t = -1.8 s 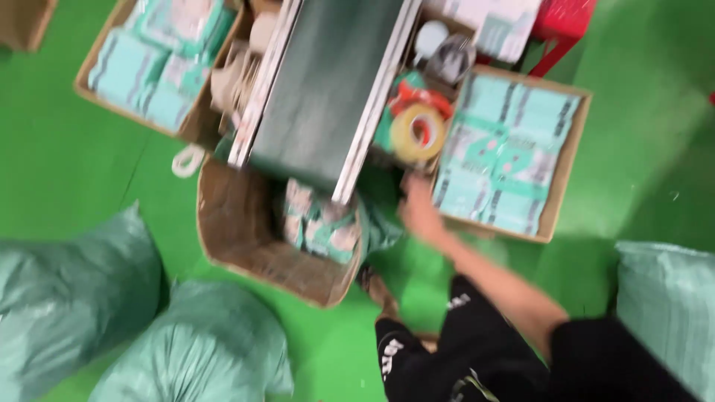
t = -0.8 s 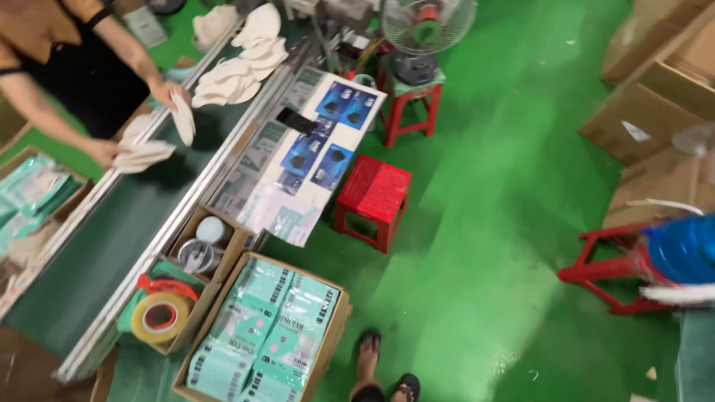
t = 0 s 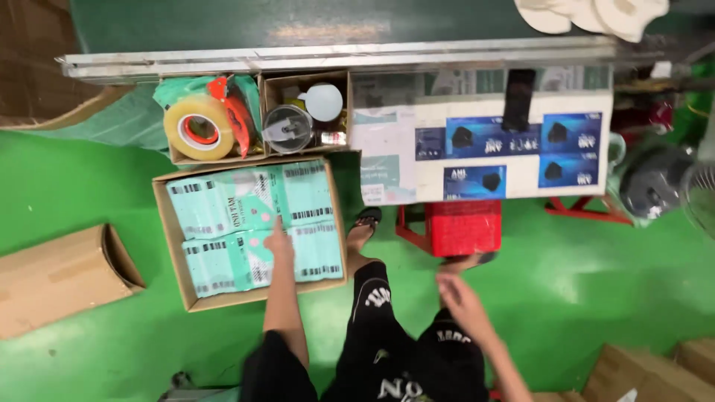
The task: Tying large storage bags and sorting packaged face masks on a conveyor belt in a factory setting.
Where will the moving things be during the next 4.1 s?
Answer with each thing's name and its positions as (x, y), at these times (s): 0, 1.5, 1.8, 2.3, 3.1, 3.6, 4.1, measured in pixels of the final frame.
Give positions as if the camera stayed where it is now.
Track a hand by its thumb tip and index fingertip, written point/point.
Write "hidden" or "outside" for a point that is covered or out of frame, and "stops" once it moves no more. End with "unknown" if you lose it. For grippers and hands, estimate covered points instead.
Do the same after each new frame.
stack of teal mask pouches: hidden (330, 225) (418, 163) (429, 156) (416, 143) (422, 159) (410, 166)
left hand: (281, 218)/(272, 222) (383, 238)/(368, 219) (401, 162)/(388, 145) (423, 162)/(406, 149) (369, 174)/(350, 157) (380, 178)/(367, 163) (407, 174)/(389, 161)
right hand: (441, 287)/(438, 275) (474, 139)/(456, 125) (470, 147)/(457, 134) (466, 171)/(456, 151) (480, 143)/(478, 117) (480, 154)/(477, 122) (438, 161)/(445, 131)

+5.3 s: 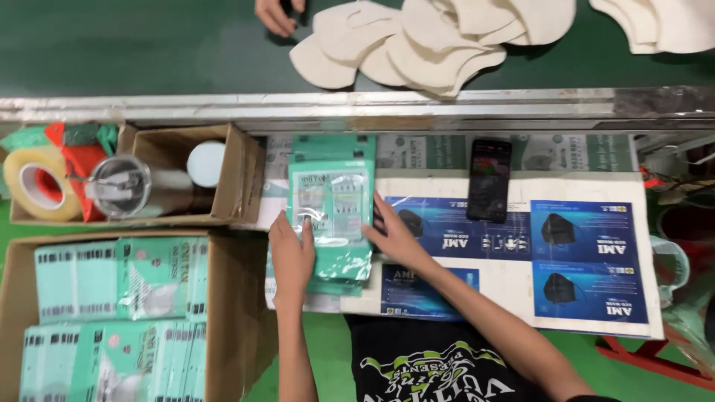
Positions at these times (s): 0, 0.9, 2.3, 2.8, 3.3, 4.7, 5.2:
stack of teal mask pouches: (123, 279) (123, 279) (123, 279) (139, 286) (126, 289) (143, 301) (33, 326)
left hand: (305, 225)/(282, 213) (167, 333)/(139, 339) (142, 285)/(123, 299) (147, 280)/(122, 289) (144, 285)/(136, 287) (186, 309)/(147, 296) (100, 322)/(70, 332)
right hand: (362, 229)/(373, 190) (371, 240)/(368, 211) (385, 233)/(383, 208) (387, 235)/(385, 208) (388, 235)/(386, 208) (379, 241)/(375, 213) (381, 241)/(378, 212)

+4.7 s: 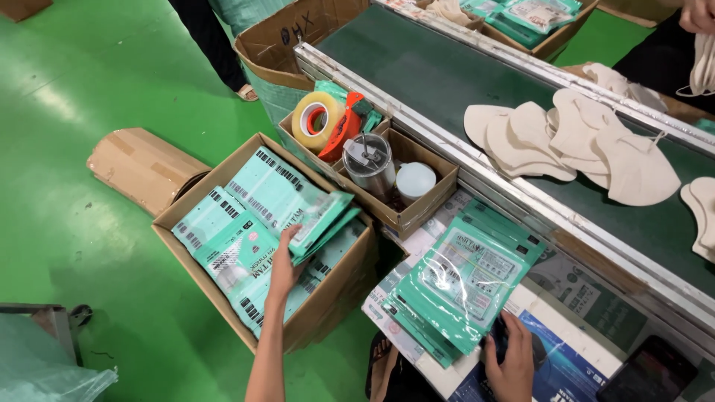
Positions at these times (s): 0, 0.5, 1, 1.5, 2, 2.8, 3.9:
stack of teal mask pouches: (315, 229) (283, 196) (292, 250) (469, 319) (479, 338) outside (474, 311)
bundle of teal mask pouches: hidden hidden hidden hidden hidden (192, 239) (230, 232)
left hand: (308, 254)/(299, 224) (280, 219)/(260, 210) (263, 276)/(262, 260) (429, 335)/(416, 293) (440, 336)/(439, 320) (189, 267)/(165, 264) (429, 281)/(419, 257)
right hand: (489, 337)/(504, 311) (490, 338)/(507, 313) (504, 325)/(504, 307) (525, 368)/(512, 339) (527, 369)/(520, 360) outside (501, 326)/(503, 310)

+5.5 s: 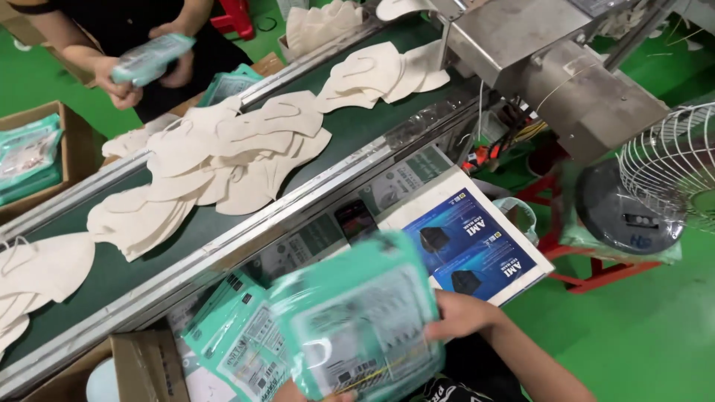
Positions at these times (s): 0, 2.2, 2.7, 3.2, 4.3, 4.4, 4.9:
stack of teal mask pouches: (357, 318) (295, 343) (408, 306) (445, 266) (365, 331) (375, 327) (398, 339)
left hand: (352, 391)/(350, 346) (307, 387)/(305, 362) (379, 345)/(374, 319) (354, 344)/(333, 326) (368, 390)/(342, 384) (377, 392)/(352, 383) (381, 388)/(365, 364)
right hand: (428, 335)/(392, 306) (524, 213)/(521, 210) (503, 251)/(492, 236) (467, 281)/(461, 266) (324, 377)/(280, 368) (328, 372)/(291, 354) (413, 308)/(407, 297)

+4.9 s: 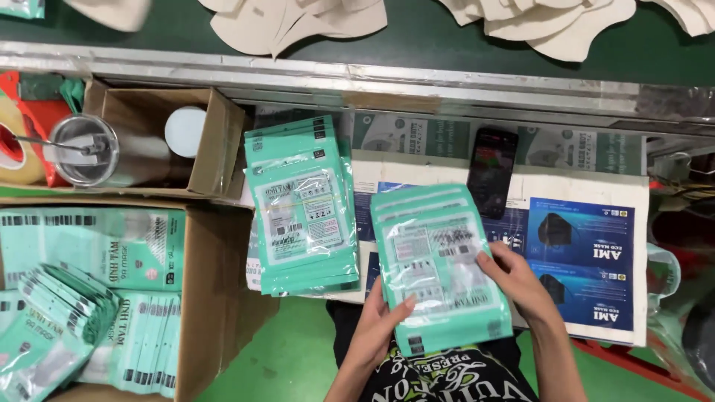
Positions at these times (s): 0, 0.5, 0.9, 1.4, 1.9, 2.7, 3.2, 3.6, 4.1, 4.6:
stack of teal mask pouches: (302, 207) (298, 204) (305, 214) (274, 236) (341, 202) (348, 199) stops
stack of teal mask pouches: (439, 270) (423, 251) (420, 253) (394, 230) (405, 242) stops
stack of cream face masks: (542, 22) (542, 22) (542, 22) (542, 22) (542, 22) outside (341, 175) (350, 217) (358, 256) (465, 247)
small bunch of cream face masks: hidden hidden hidden hidden hidden hidden (388, 21) (303, 19) (475, 195) (550, 273)
left hand: (410, 299)/(402, 268) (268, 237)/(244, 223) (279, 221)/(264, 207) (246, 241)/(240, 209) (315, 173)/(303, 136) outside (319, 199)/(289, 158) unknown
right hand: (476, 259)/(472, 244) (443, 236)/(447, 222) (443, 243)/(450, 233) (396, 205)/(403, 183) (534, 139)/(549, 110) (485, 4)/outside (485, 94)/(490, 70) (315, 47)/(319, 14) (531, 198)/(501, 182) (562, 316)/(581, 284)

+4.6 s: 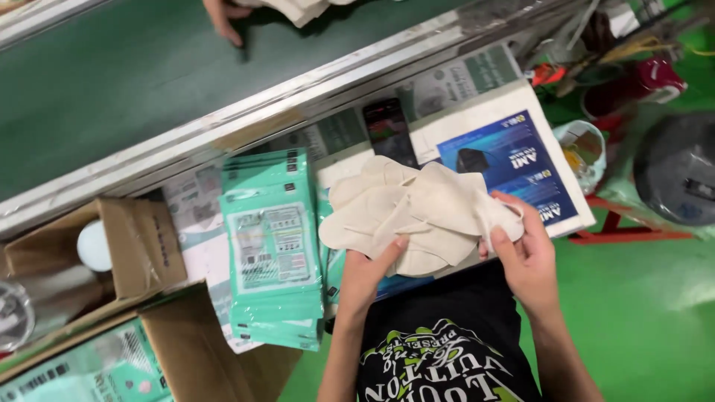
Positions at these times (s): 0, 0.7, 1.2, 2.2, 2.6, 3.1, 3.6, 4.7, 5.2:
stack of cream face masks: (385, 218) (415, 223) (480, 217) (473, 211) (472, 201) (478, 196) (482, 203) (435, 273) (421, 282)
small bunch of cream face masks: (464, 203) (553, 256) hidden hidden hidden hidden hidden hidden hidden
single teal mask pouch: hidden hidden hidden hidden hidden hidden hidden (344, 224) (351, 207)
left hand: (403, 244)/(392, 218) (406, 244)/(397, 217) (461, 239)/(467, 211) (476, 223)/(464, 168) (474, 219)/(469, 167) (476, 218)/(481, 175) (455, 226)/(461, 182) (343, 262)/(341, 252) (333, 246)/(334, 216)
right hand: (493, 233)/(499, 197) (563, 235)/(555, 223) (481, 223)/(522, 150) (475, 227)/(487, 187) (473, 227)/(488, 187) (475, 219)/(487, 186) (487, 220)/(491, 188) (456, 276)/(434, 260) (446, 267)/(416, 254)

